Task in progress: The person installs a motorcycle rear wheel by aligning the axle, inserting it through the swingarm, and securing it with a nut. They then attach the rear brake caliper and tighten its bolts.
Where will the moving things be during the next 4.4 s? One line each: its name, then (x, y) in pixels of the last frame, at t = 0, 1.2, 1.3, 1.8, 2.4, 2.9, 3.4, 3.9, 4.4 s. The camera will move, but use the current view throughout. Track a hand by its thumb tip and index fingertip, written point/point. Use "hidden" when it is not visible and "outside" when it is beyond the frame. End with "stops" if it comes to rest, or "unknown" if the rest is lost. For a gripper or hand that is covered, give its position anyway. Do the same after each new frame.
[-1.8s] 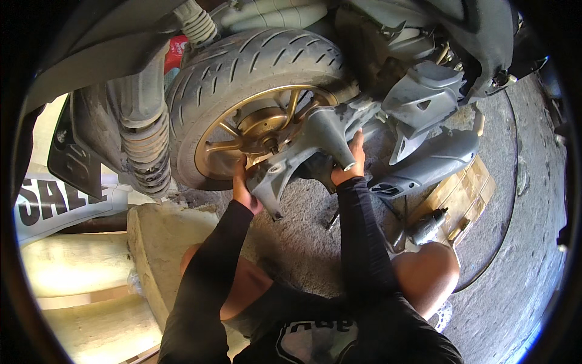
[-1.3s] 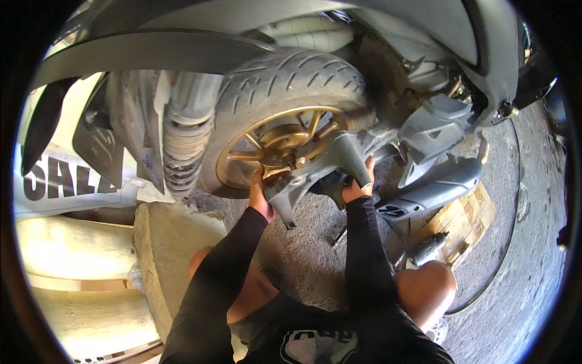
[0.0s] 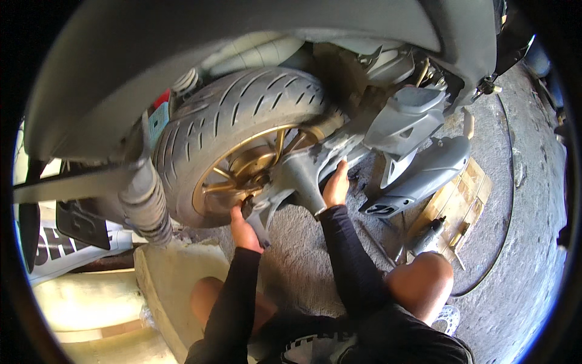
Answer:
grey metal swingarm: (298, 173) (303, 173) (307, 173) (327, 168) (341, 165) (335, 169) (332, 186) (327, 190) (330, 168)
left hand: (233, 204)/(247, 196) (239, 218)/(251, 212) (240, 221)/(254, 213) (271, 198)/(276, 181) (285, 191)/(293, 184) (273, 197)/(285, 183) (276, 194)/(283, 182) (269, 196)/(275, 184) (265, 192)/(272, 182)
right hand: (346, 157)/(334, 161) (345, 162)/(330, 165) (347, 160)/(331, 162) (353, 154)/(337, 154) (359, 147)/(342, 144) (358, 142)/(347, 137) (352, 147)/(339, 141) (350, 150)/(341, 144) (355, 147)/(338, 143)

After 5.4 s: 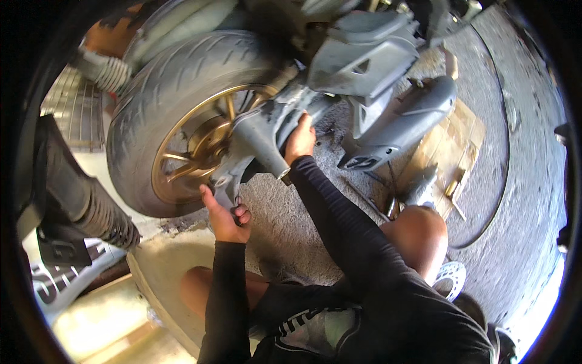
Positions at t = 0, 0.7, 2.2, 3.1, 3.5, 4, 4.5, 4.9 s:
grey metal swingarm: (257, 135) (245, 127) (244, 124) (261, 118) (264, 115) (254, 127) (254, 125) (249, 126)
left hand: (199, 187)/(228, 189) (193, 183)/(223, 183) (228, 164)/(238, 159) (256, 212)/(241, 187) (241, 171)/(214, 150) (222, 170)/(210, 158) stops
right hand: (305, 110)/(297, 121) (296, 106)/(295, 120) (295, 104)/(293, 118) (299, 103)/(296, 113) (302, 105)/(287, 114) (317, 169)/(314, 174) (322, 186)/(327, 186) (313, 148)/(325, 141)

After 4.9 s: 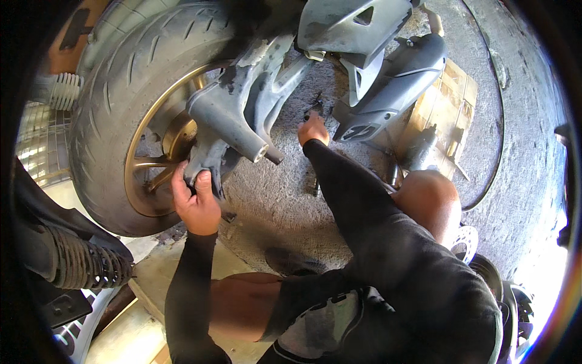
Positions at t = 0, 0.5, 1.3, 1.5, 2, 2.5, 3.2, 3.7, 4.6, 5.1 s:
small dark axle nut: (307, 116) (300, 143) (238, 175) (231, 165) (225, 164) (221, 161) (225, 161) (225, 161) (227, 161) (223, 158)
right hand: (301, 124)/(313, 115) (290, 141)/(295, 142) (225, 176)/(231, 172) (223, 169)/(231, 162) (217, 171)/(228, 163) (219, 163)/(224, 172) (225, 160)/(225, 167) (226, 162)/(222, 165) (227, 163)/(237, 153) (219, 161)/(229, 166)

